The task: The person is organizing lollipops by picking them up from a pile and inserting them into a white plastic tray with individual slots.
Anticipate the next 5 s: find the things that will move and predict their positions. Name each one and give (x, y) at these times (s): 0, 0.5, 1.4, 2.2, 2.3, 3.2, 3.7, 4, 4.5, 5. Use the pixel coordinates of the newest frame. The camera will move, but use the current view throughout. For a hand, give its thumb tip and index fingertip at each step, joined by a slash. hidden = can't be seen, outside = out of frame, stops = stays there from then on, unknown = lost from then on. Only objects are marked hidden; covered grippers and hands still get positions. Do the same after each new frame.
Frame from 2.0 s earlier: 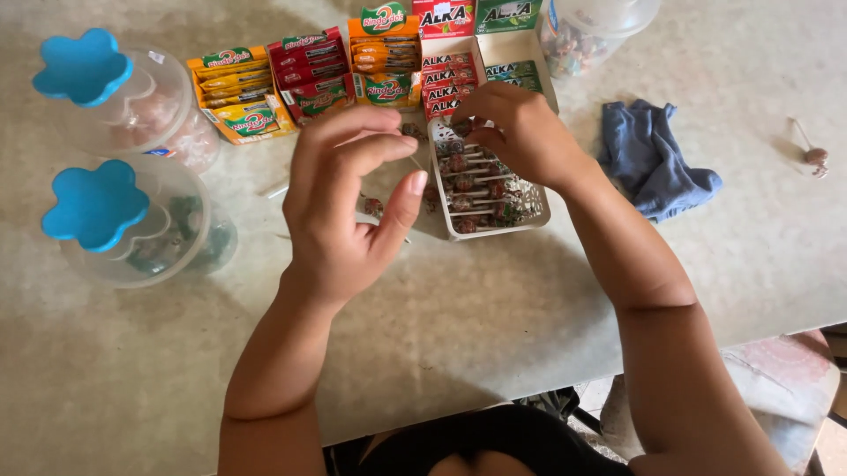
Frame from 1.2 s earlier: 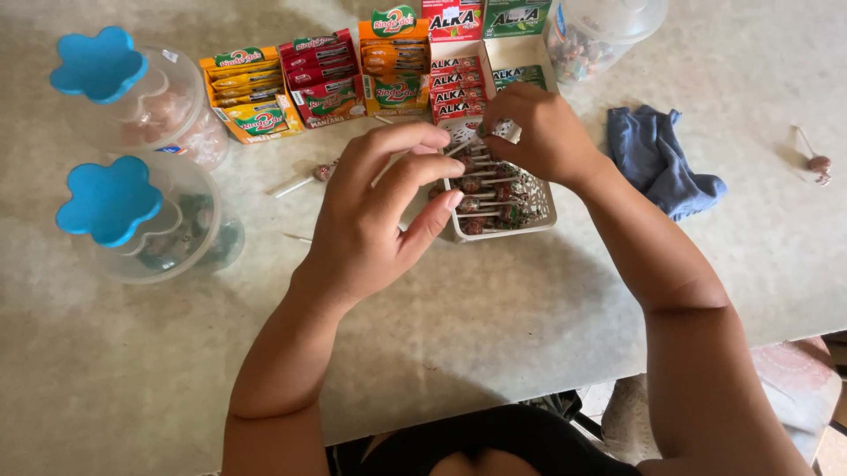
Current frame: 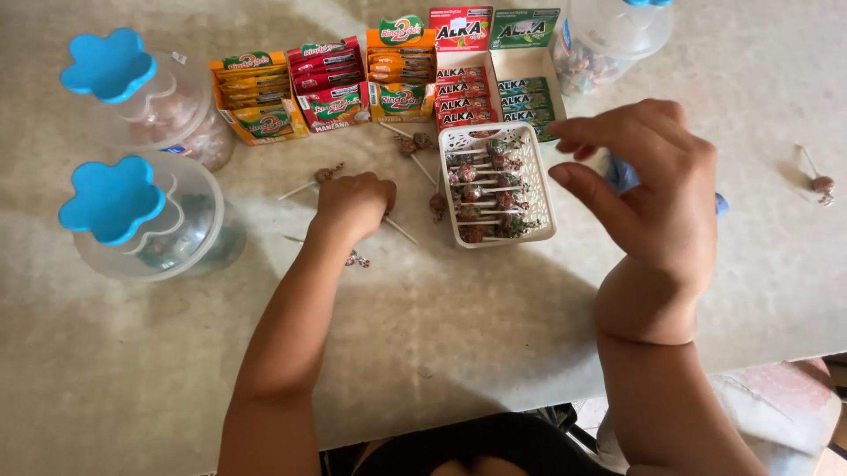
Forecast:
red wrapped lollipop: (381, 212) (433, 197) (484, 199) (472, 150) (470, 149) (459, 156) stops
red wrapped lollipop: (323, 176) (323, 176) (323, 176) hidden hidden hidden (318, 172) (386, 171) (452, 187) (468, 180)
left hand: (358, 212)/(379, 213) (442, 201)/(439, 172) (465, 196)/(467, 183) (427, 162)/(421, 142) (428, 165)/(423, 144) (406, 171)/(407, 146) (321, 178)/(325, 168) (400, 195)/(395, 162) (445, 182)/(446, 153) (444, 177)/(443, 178)
right hand: (549, 164)/(556, 136) (453, 206)/(449, 175) (490, 192)/(474, 185) (477, 146)/(469, 147) (482, 144)/(468, 144) (487, 151)/(457, 132) (501, 153)/(488, 120) (452, 190)/(446, 160) (458, 178)/(462, 166) (461, 167)/(467, 159)

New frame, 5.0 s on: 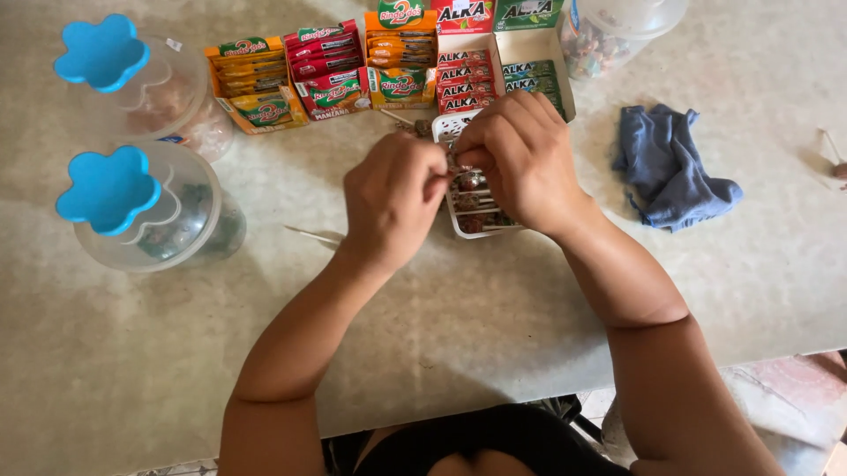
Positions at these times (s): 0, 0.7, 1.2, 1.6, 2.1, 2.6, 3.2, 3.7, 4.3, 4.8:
red wrapped lollipop: (464, 168) (469, 169) (513, 142) (500, 142) (498, 143) (497, 153) hidden hidden hidden hidden
red wrapped lollipop: hidden hidden hidden hidden hidden (350, 245) (472, 150) (479, 154) stops
left hand: (441, 165)/(438, 166) (471, 177)/(461, 135) (454, 159)/(444, 132) (430, 163)/(418, 139) (417, 174)/(405, 140) (358, 263)/(366, 224) (471, 163)/(451, 151) (464, 164)/(455, 151) (457, 166)/(456, 172) (459, 152)/(459, 154)
right hand: (455, 155)/(462, 146) (471, 169)/(476, 151) (510, 141)/(508, 143) (511, 147)/(502, 150) (507, 139)/(503, 149) (510, 147)/(502, 118) (472, 174)/(476, 114) (493, 155)/(495, 146) stops

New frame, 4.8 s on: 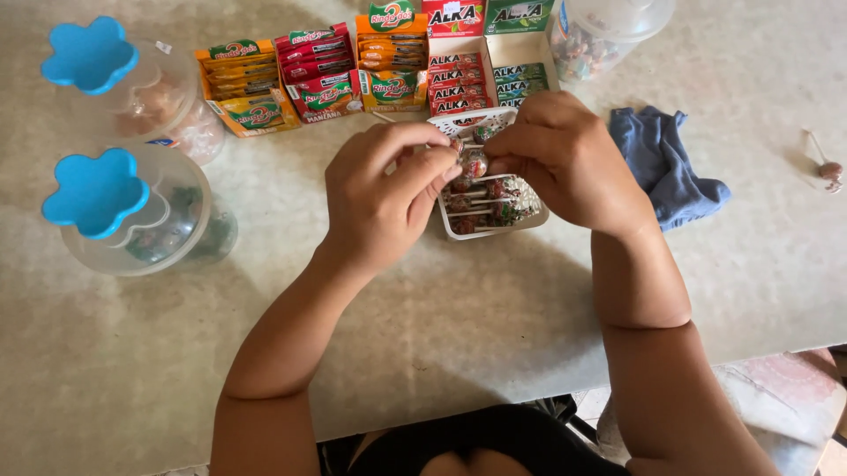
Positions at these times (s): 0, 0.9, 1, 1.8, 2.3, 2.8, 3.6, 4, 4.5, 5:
red wrapped lollipop: (398, 137) (398, 137) (400, 134) (395, 141) (463, 167) (460, 171) (478, 194) (466, 183) (512, 157) (504, 162)
left hand: (451, 155)/(451, 157) (392, 142)/(393, 132) (386, 143)/(392, 130) (397, 161)/(399, 129) (449, 167)/(448, 154) (438, 172)/(410, 160) (459, 191)/(426, 187) (470, 172)/(447, 164) (452, 171)/(438, 156) (457, 173)/(447, 171)
right hand: (489, 155)/(489, 151) (480, 169)/(472, 162) (484, 165)/(471, 155) (438, 180)/(446, 127) (472, 145)/(478, 145) (471, 167)/(470, 164) (487, 203)/(462, 145) (460, 196)/(450, 150) (506, 170)/(498, 163) (509, 173)/(505, 167)

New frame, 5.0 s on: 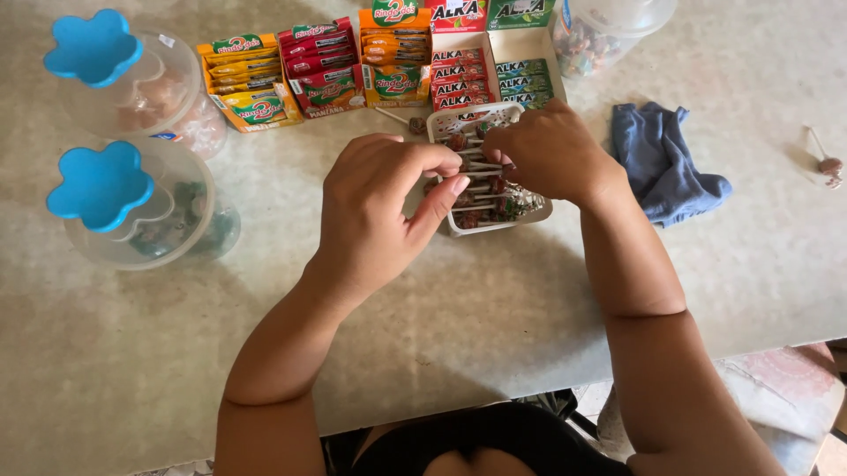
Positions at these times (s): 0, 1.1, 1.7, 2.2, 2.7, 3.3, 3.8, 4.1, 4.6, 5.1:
brownish-red wrapped lollipop: (417, 126) (413, 122) (435, 162) (457, 192) (452, 173) (463, 195) (458, 177) (471, 173) (466, 178) (468, 182)
left hand: (459, 171)/(449, 169) (412, 123)/(419, 117) (438, 181)/(428, 107) (440, 167)/(480, 161) (469, 191)/(421, 166) (465, 215)/(441, 154) (489, 194)/(437, 186) (486, 192)/(444, 185) (440, 149)/(406, 165) (446, 153)/(418, 169)
right hand: (509, 171)/(505, 164) (500, 179)/(508, 133) (461, 176)/(461, 129) (477, 174)/(472, 171) (477, 154)/(471, 160) (480, 197)/(471, 180) (475, 178)/(461, 158) (474, 183)/(457, 141) (475, 184)/(462, 181) (478, 178)/(453, 188)

